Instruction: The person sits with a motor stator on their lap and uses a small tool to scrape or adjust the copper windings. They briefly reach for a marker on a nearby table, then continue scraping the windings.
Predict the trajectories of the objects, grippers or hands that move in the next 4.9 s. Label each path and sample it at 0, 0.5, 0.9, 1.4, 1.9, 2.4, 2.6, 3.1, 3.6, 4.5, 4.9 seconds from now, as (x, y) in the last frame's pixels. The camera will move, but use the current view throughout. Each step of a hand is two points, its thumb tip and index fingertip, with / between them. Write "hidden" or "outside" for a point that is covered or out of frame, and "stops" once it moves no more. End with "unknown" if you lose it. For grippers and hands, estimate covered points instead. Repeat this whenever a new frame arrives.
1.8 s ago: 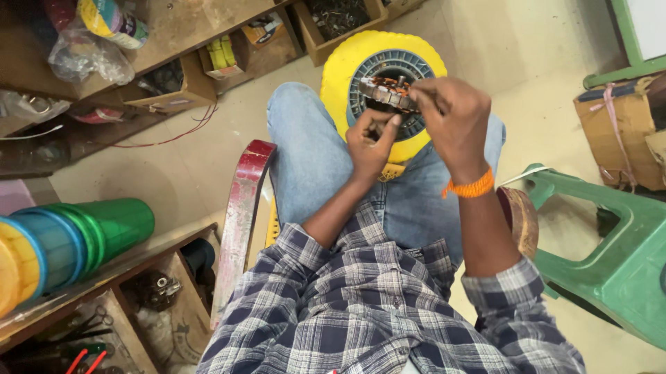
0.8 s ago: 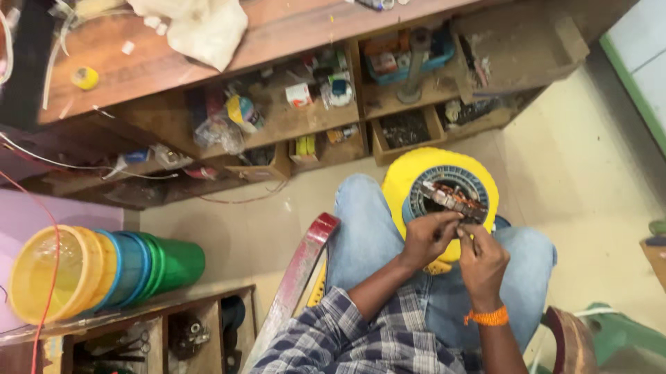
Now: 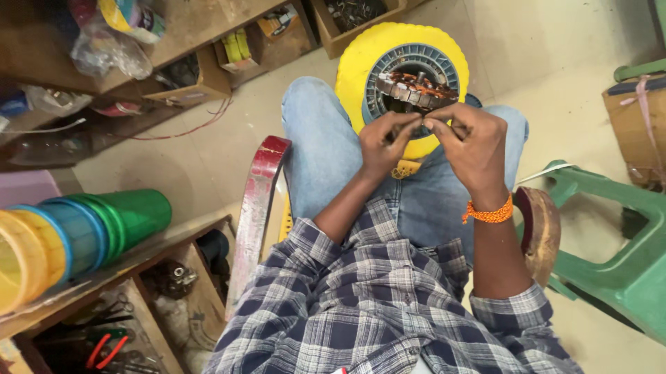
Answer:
small thin dark tool: (439, 122) (435, 95) (437, 79) (464, 104) (439, 148) (454, 122) (444, 86) (461, 116) (437, 154) (467, 99) (449, 121)
left hand: (416, 121)/(415, 111) (416, 121)/(412, 108) (421, 113)/(418, 111) (422, 115)/(419, 116) (427, 133)/(432, 117) (419, 122)/(417, 117) (419, 116)/(417, 116) (420, 113)/(418, 117) (426, 139)/(435, 126) (420, 111)/(418, 114) (418, 113)/(417, 115)
right hand: (429, 120)/(435, 113) (431, 92)/(436, 89) (434, 79)/(438, 79) (453, 103)/(459, 103) (434, 142)/(436, 141) (442, 121)/(449, 117) (435, 85)/(442, 80) (453, 114)/(459, 111) (433, 149)/(434, 146) (464, 102)/(467, 100) (442, 121)/(446, 118)

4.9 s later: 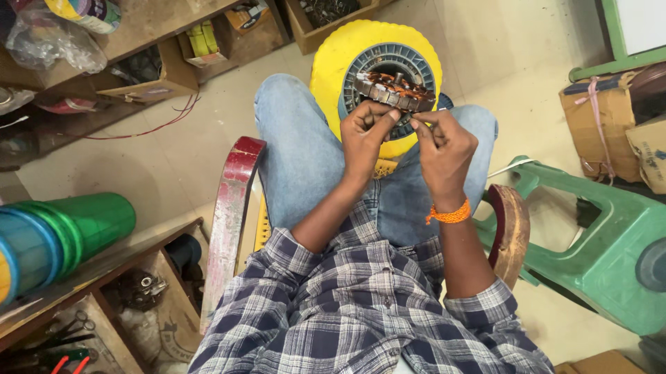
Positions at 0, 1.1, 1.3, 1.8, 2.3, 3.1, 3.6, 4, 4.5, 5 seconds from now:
small thin dark tool: (423, 123) (416, 74) (434, 82) (423, 127) (430, 147) (420, 75) (441, 100) (424, 124) (438, 132) (429, 76)
left hand: (393, 114)/(392, 116) (391, 115)/(389, 120) (393, 110)/(391, 116) (400, 128)/(408, 110) (401, 130)/(408, 119) (394, 110)/(392, 113) (396, 111)/(393, 113) (398, 126)/(410, 115) (402, 119)/(396, 115) (398, 110)/(397, 113)
right hand: (417, 122)/(420, 119) (408, 74)/(410, 71) (426, 82)/(429, 78) (419, 123)/(421, 120) (415, 140)/(417, 134) (412, 74)/(413, 71) (432, 100)/(437, 96) (417, 121)/(421, 116) (422, 128)/(427, 123) (421, 76)/(422, 75)

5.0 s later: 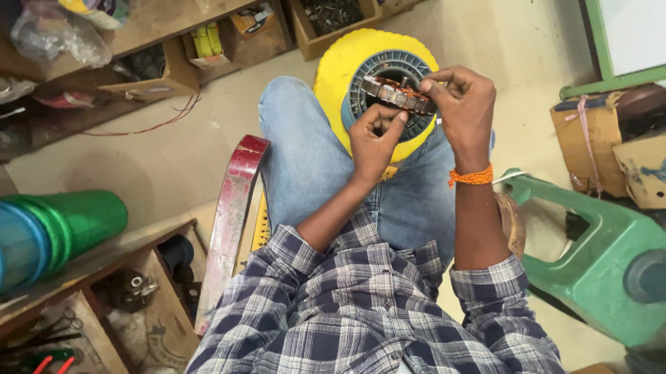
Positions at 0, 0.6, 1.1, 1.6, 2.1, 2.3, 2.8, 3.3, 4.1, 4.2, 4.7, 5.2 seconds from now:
small thin dark tool: (435, 83) (425, 128) (448, 137) (429, 79) (446, 112) (428, 127) (411, 130) (415, 132) (448, 142) (440, 118) (427, 82) (438, 119)
left hand: (403, 115)/(402, 118) (405, 127)/(407, 117) (400, 126)/(398, 118) (401, 114)/(400, 116) (404, 121)/(401, 118) (425, 196)/(422, 195) outside (466, 308)/(497, 315) (402, 133)/(403, 123) (401, 127)/(399, 120) (396, 117)/(396, 121) (398, 116)/(398, 118)
right hand: (427, 83)/(428, 81) (420, 128)/(425, 124) (434, 132)/(440, 129) (422, 76)/(424, 75) (438, 114)/(441, 107) (421, 124)/(424, 118) (412, 131)/(414, 125) (410, 132)/(413, 129) (429, 137)/(432, 130) (424, 116)/(428, 109) (418, 83)/(420, 81) (431, 121)/(435, 116)

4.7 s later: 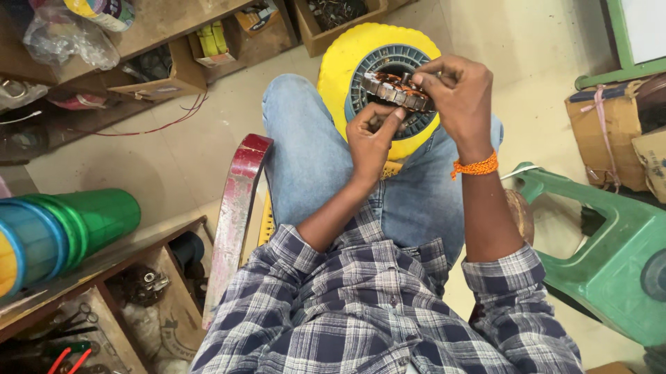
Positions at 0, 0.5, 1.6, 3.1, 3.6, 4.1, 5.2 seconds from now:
small thin dark tool: (429, 76) (441, 114) (424, 78) (422, 78) (440, 107) (432, 152) (435, 127)
left hand: (398, 113)/(398, 116) (401, 111)/(400, 114) (400, 112)/(400, 114) (403, 110)/(401, 113) (407, 110)/(404, 110) (417, 128)/(414, 123) (403, 114)/(397, 111)
right hand: (420, 77)/(422, 75) (433, 116)/(437, 110) (415, 76)/(417, 73) (414, 79)/(417, 76) (434, 108)/(440, 105) (419, 143)/(423, 142) (421, 123)/(425, 116)

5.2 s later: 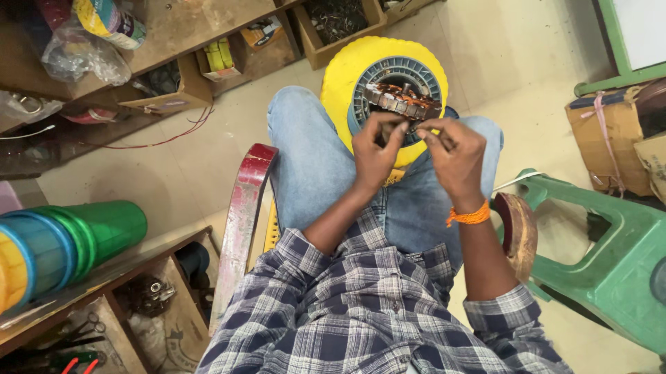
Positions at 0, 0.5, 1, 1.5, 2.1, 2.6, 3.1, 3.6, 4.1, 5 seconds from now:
small thin dark tool: (436, 135) (448, 146) (429, 86) (432, 129) (444, 141) (434, 86) (434, 129) (446, 146) (429, 82) (433, 160)
left hand: (404, 123)/(399, 121) (405, 130)/(404, 122) (402, 118)/(401, 120) (402, 122)/(399, 121) (399, 127)/(395, 124) (401, 118)/(400, 122) (417, 132)/(423, 116) (419, 131)/(413, 127) (403, 116)/(402, 118) (412, 134)/(409, 128)
right hand: (422, 132)/(426, 125) (432, 141)/(437, 138) (420, 85)/(422, 83) (423, 128)/(428, 127) (428, 137)/(434, 133) (425, 85)/(427, 82) (426, 128)/(431, 122) (433, 141)/(440, 139) (419, 83)/(421, 79) (421, 157)/(426, 155)

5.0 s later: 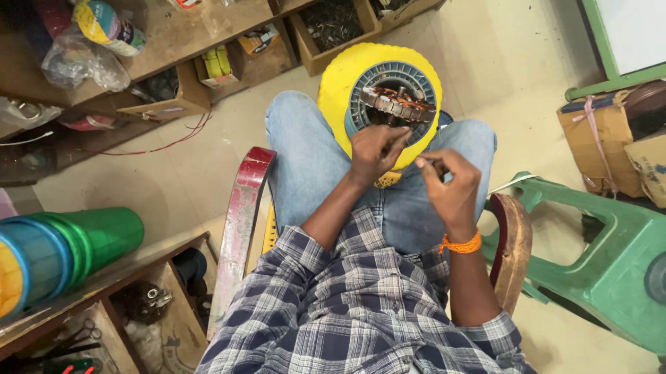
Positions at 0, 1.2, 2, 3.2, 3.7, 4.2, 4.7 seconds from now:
small thin dark tool: (430, 161) (425, 146) (421, 90) (435, 146) (431, 87) (448, 104) (432, 149)
left hand: (409, 136)/(406, 130) (410, 139)/(414, 124) (402, 120)/(398, 128) (394, 122)/(392, 121) (403, 119)/(400, 123) (401, 119)/(400, 121) (411, 140)/(416, 128)
right hand: (419, 158)/(423, 156) (419, 143)/(421, 142) (411, 90)/(413, 85) (425, 143)/(425, 138) (423, 88)/(424, 84) (443, 109)/(443, 102) (418, 142)/(420, 135)

